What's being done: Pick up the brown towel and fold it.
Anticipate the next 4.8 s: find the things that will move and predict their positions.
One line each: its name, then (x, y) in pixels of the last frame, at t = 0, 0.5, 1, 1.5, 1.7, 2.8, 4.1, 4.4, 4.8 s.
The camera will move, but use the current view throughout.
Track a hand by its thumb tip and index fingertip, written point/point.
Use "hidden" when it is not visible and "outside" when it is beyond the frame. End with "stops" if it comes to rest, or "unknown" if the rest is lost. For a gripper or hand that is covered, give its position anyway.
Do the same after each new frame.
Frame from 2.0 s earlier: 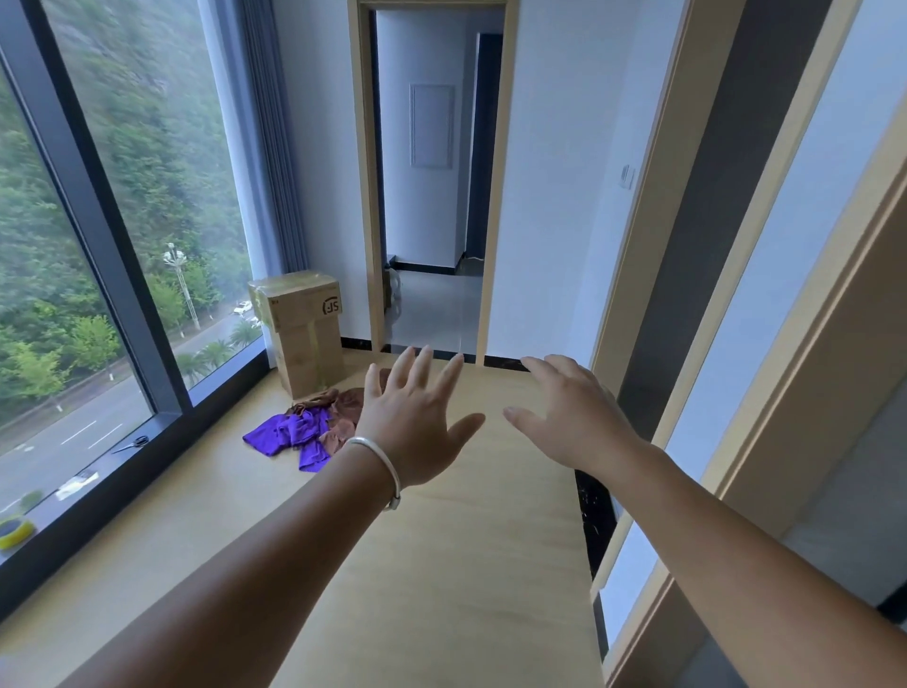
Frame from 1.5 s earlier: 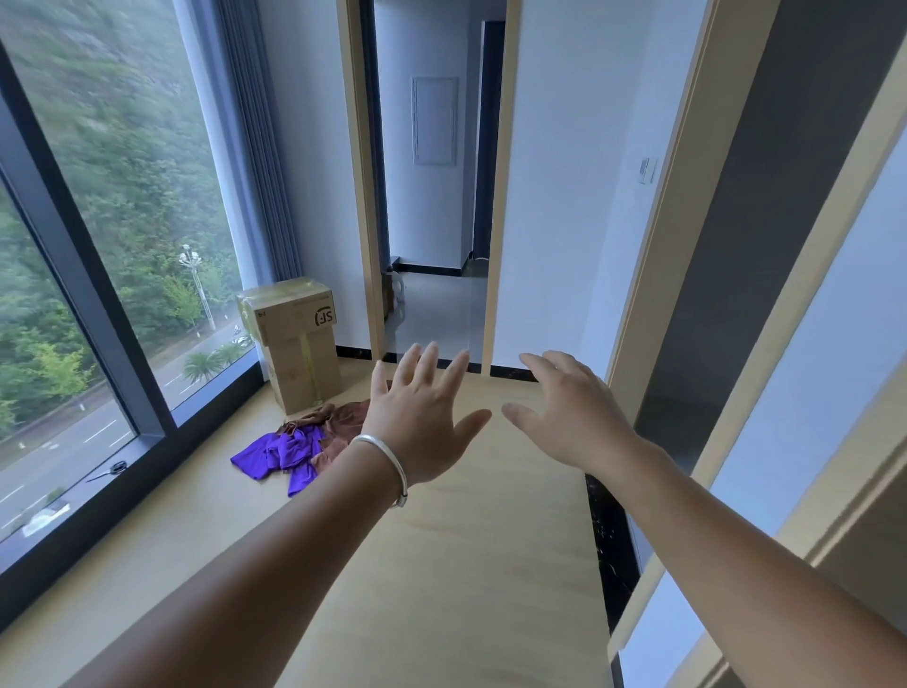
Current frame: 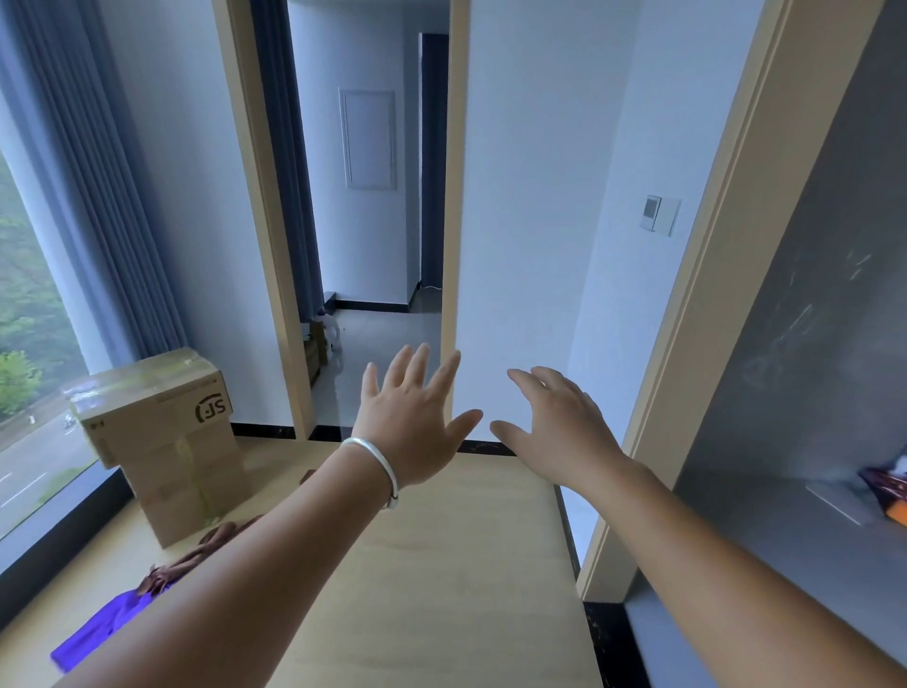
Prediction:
left hand: (477, 406)/(455, 343) (520, 317)/(501, 278) (512, 288)/(499, 261) (467, 256)/(457, 237) (442, 259)/(431, 241) (251, 341)/(222, 342) (271, 554)/(254, 574) (254, 607)/(235, 622) (235, 641)/(227, 648)
right hand: (493, 418)/(513, 364) (535, 326)/(547, 295) (526, 301)/(535, 278) (481, 265)/(488, 247) (455, 263)/(460, 247) (276, 326)/(257, 319) (258, 529)/(237, 541) (252, 577)/(233, 591) (220, 613)/(208, 623)

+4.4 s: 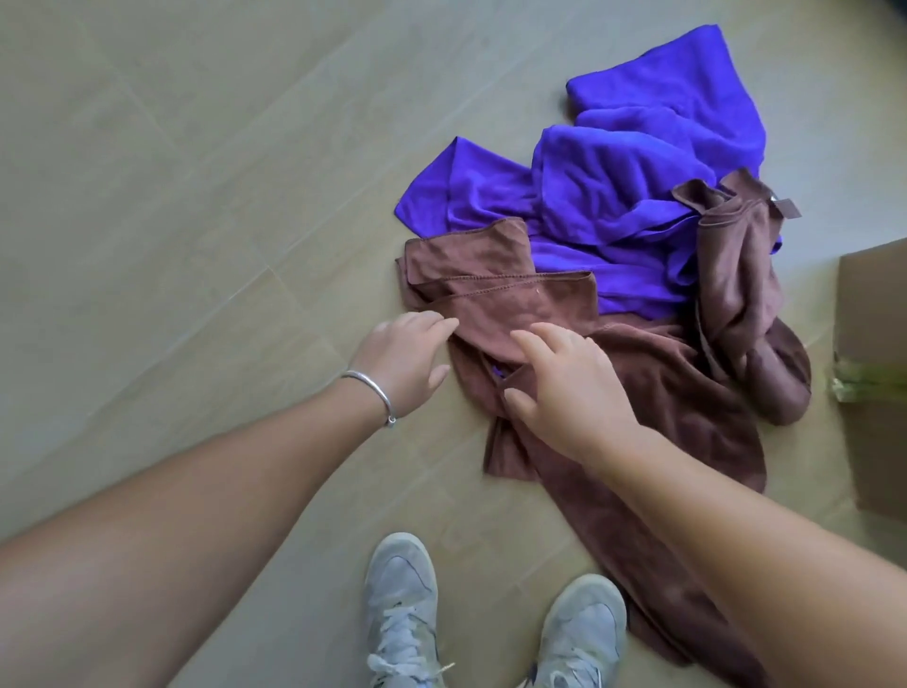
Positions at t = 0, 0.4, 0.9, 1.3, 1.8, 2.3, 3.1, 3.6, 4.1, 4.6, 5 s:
brown towel: (496, 295) (495, 307) (467, 304) (468, 298) (490, 298) (480, 275) outside hidden hidden outside (227, 554)
left hand: (449, 363)/(454, 314) (453, 310)/(456, 294) (383, 294)/(395, 290) (416, 255)/(406, 242) (439, 203)/(442, 202) (398, 136)/(405, 136) unknown
right hand: (511, 394)/(517, 337) (534, 305)/(532, 279) (533, 356)/(533, 348) (504, 376)/(509, 372) (519, 248)/(503, 218) (487, 212)/(494, 206) outside unknown

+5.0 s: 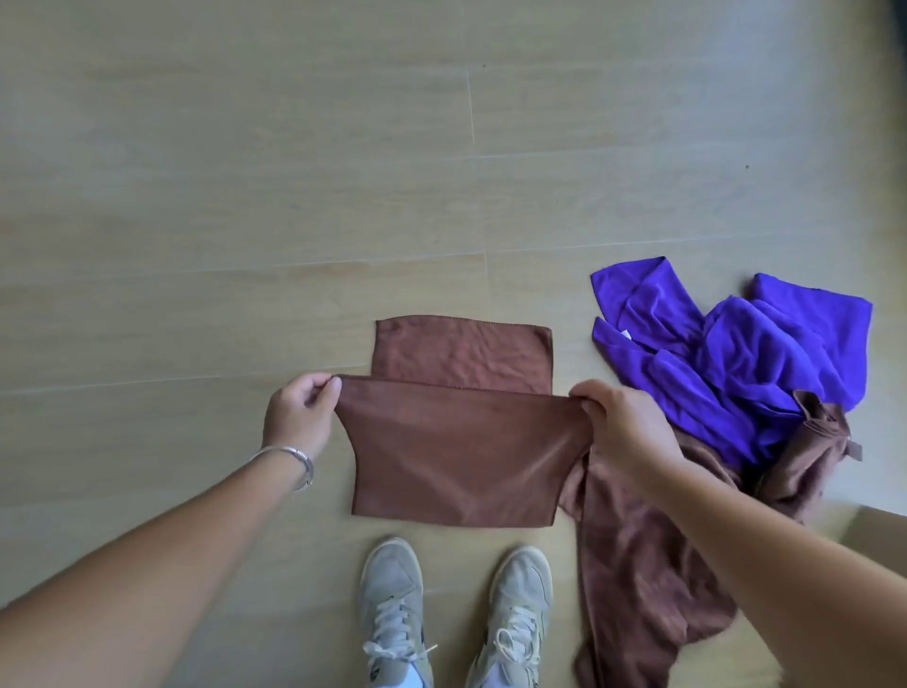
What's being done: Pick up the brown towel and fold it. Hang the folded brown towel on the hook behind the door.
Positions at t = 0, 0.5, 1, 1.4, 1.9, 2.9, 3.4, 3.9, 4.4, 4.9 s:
brown towel: (456, 433) (456, 410) (455, 407) (468, 353) (463, 341) (461, 311) (397, 225) hidden hidden hidden
left hand: (336, 382)/(341, 384) (371, 318)/(372, 324) (396, 322)/(388, 319) (383, 267)/(379, 248) (427, 399)/(440, 358) (376, 378)/(378, 376) outside/(145, 236) unknown
right hand: (588, 402)/(572, 393) (539, 316)/(529, 316) (531, 338)/(537, 323) (549, 265)/(542, 257) (512, 387)/(500, 354) (549, 351)/(565, 352) (753, 117)/(682, 95) unknown

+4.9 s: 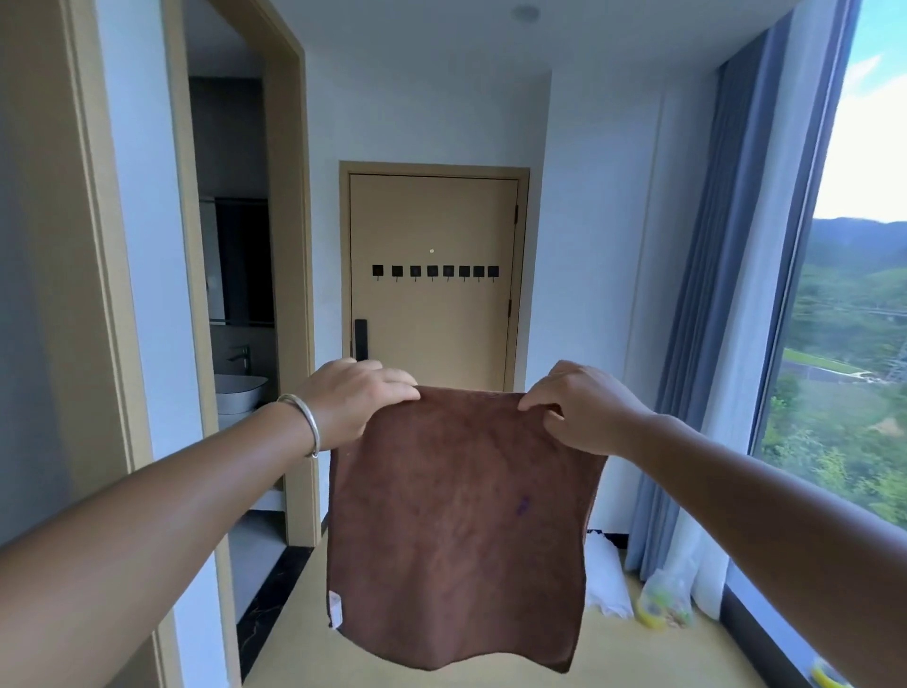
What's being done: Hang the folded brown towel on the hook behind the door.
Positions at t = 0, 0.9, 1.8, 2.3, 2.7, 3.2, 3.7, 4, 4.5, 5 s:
brown towel: (456, 522) (433, 385) (382, 341) (387, 334) (396, 324) (390, 320) (372, 308) (372, 306) stops
left hand: (368, 392)/(423, 388) (380, 326)/(409, 329) (360, 308)/(368, 313) (362, 304)/(378, 305) (374, 298)/(388, 301) (370, 294)/(379, 296) (364, 286)/(368, 290) (360, 282)/(369, 283) (363, 275)/(372, 273) (368, 285)/(373, 282)
right hand: (547, 406)/(514, 402) (466, 331)/(447, 329) (410, 307)/(396, 308) (410, 301)/(399, 302) (415, 298)/(405, 298) (405, 293)/(396, 294) (390, 286)/(383, 288) (388, 282)/(381, 282) (387, 274)/(380, 271) (383, 285)/(382, 283)

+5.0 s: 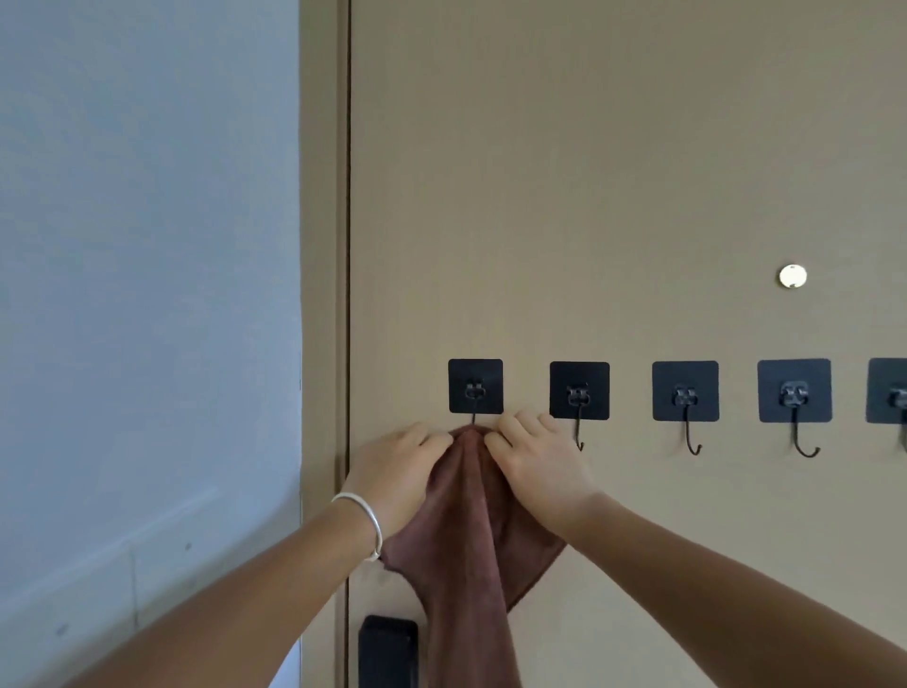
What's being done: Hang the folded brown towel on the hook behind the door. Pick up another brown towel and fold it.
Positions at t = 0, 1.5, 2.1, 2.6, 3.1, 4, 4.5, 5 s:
left hand: (428, 462)/(452, 438) outside unknown

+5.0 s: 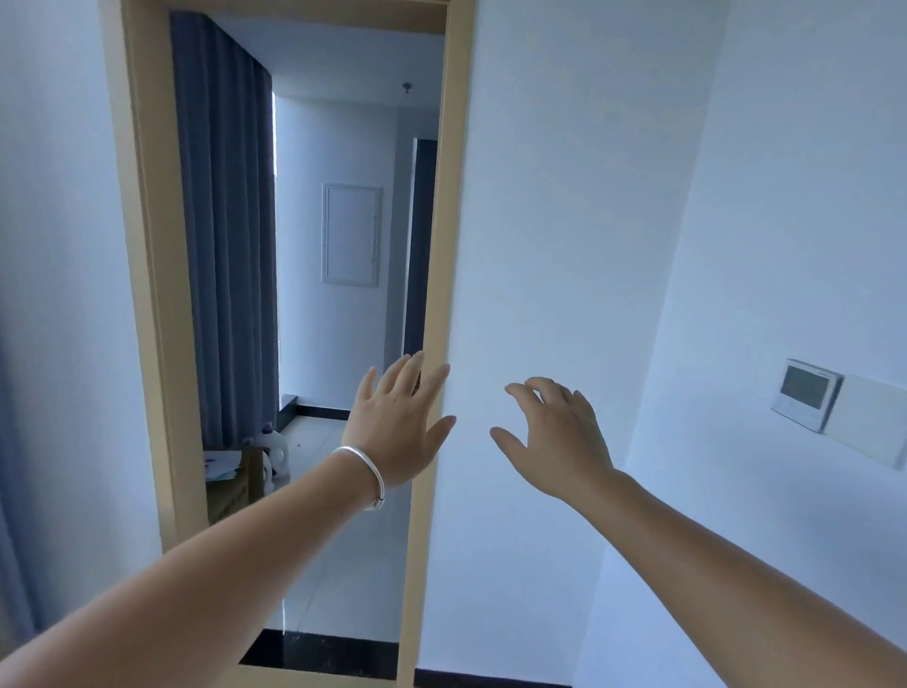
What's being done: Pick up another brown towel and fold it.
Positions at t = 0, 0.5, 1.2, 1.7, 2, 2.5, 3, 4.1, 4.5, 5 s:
left hand: (451, 413)/(443, 361) (287, 399)/(279, 364) outside outside outside outside outside outside outside unknown
right hand: (497, 426)/(510, 387) (330, 401)/(336, 374) (61, 504)/(47, 484) outside outside outside outside outside outside outside

